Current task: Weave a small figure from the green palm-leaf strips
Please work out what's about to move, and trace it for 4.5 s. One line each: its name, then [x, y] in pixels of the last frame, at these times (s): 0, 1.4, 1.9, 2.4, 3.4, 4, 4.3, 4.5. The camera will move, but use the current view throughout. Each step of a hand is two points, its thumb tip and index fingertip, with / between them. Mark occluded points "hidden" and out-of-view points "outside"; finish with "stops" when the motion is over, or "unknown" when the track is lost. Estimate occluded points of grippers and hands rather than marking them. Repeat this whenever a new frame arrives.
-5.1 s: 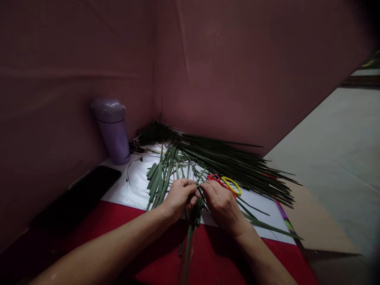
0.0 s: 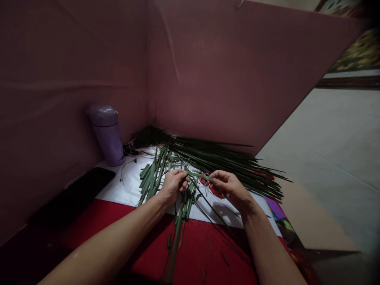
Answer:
partly woven green palm-leaf figure with long tails: [191, 176] [185, 174] [183, 174] [188, 175] [190, 171] [190, 174] [195, 176] [194, 176]

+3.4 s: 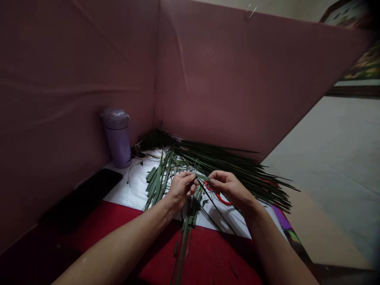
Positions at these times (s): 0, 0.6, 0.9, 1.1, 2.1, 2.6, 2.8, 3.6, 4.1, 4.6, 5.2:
partly woven green palm-leaf figure with long tails: [198, 177] [198, 179] [204, 181] [202, 181] [202, 178] [203, 182] [199, 181] [208, 181] [213, 184] [206, 180] [203, 183]
left hand: [196, 174]/[196, 178] [196, 176]/[194, 178] [202, 182]/[201, 184] [201, 181]/[199, 183] [199, 179]/[197, 181] [205, 186]/[203, 186] [203, 184]/[202, 183] [206, 184]/[205, 186] [210, 189]/[208, 191] [205, 181]/[203, 184] [201, 177]/[199, 182]
right hand: [209, 180]/[212, 184] [214, 185]/[214, 185] [213, 179]/[213, 179] [214, 178]/[213, 177] [216, 178]/[214, 181] [211, 184]/[203, 180] [206, 187]/[200, 179] [216, 175]/[213, 182] [220, 173]/[216, 178] [213, 176]/[206, 178] [207, 188]/[208, 192]

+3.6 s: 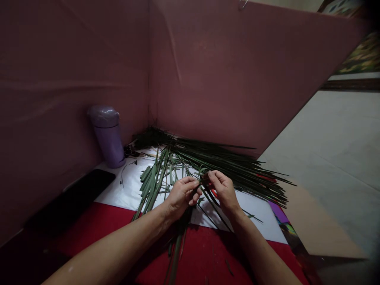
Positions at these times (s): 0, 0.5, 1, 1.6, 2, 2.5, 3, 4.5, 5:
left hand: [200, 182]/[198, 184] [204, 187]/[202, 189] [198, 179]/[197, 182] [194, 175]/[193, 180] [195, 176]/[193, 182] [200, 181]/[199, 184] [204, 187]/[201, 183] [198, 181]/[195, 184] [200, 184]/[197, 187]
right hand: [210, 172]/[207, 180] [214, 171]/[210, 175] [207, 174]/[200, 176] [201, 186]/[202, 190] [204, 189]/[207, 192] [201, 178]/[205, 185] [202, 178]/[205, 185] [200, 184]/[203, 189] [200, 185]/[204, 190]

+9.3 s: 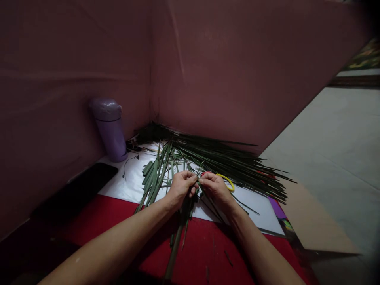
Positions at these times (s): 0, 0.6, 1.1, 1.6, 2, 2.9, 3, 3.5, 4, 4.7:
partly woven green palm-leaf figure with long tails: [198, 178] [199, 181] [200, 181] [200, 181] [200, 180] [203, 182] [203, 182] [205, 185] stops
left hand: [200, 176]/[197, 180] [199, 177]/[197, 179] [200, 176]/[197, 180] [200, 176]/[196, 180] [200, 178]/[195, 180] [204, 182]/[199, 184] [205, 184]/[199, 186] [208, 185]/[200, 188] [210, 185]/[205, 188] [207, 186]/[208, 183]
right hand: [200, 180]/[203, 183] [205, 186]/[202, 186] [200, 191]/[197, 188] [200, 182]/[200, 188] [201, 181]/[199, 185] [206, 180]/[204, 186] [206, 181]/[203, 186] [207, 182]/[203, 184] [208, 183]/[206, 181] [209, 184]/[206, 184]

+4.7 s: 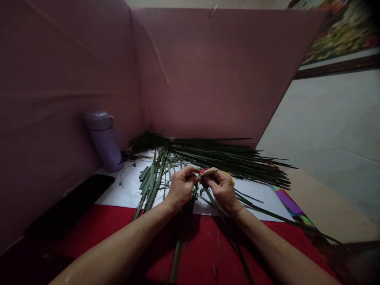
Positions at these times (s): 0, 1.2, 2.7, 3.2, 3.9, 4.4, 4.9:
partly woven green palm-leaf figure with long tails: [201, 179] [199, 178] [195, 174] [194, 173] [200, 170] [199, 168] [194, 165]
left hand: [202, 178]/[203, 175] [201, 173]/[199, 180] [194, 170]/[190, 173] [193, 169]/[188, 172] [195, 169]/[197, 166] [192, 168]/[194, 164] [189, 163]/[188, 163]
right hand: [204, 177]/[201, 177] [200, 177]/[203, 178] [204, 177]/[202, 180] [206, 173]/[208, 179] [208, 170]/[205, 173] [216, 172]/[219, 184] [218, 162]/[217, 171]

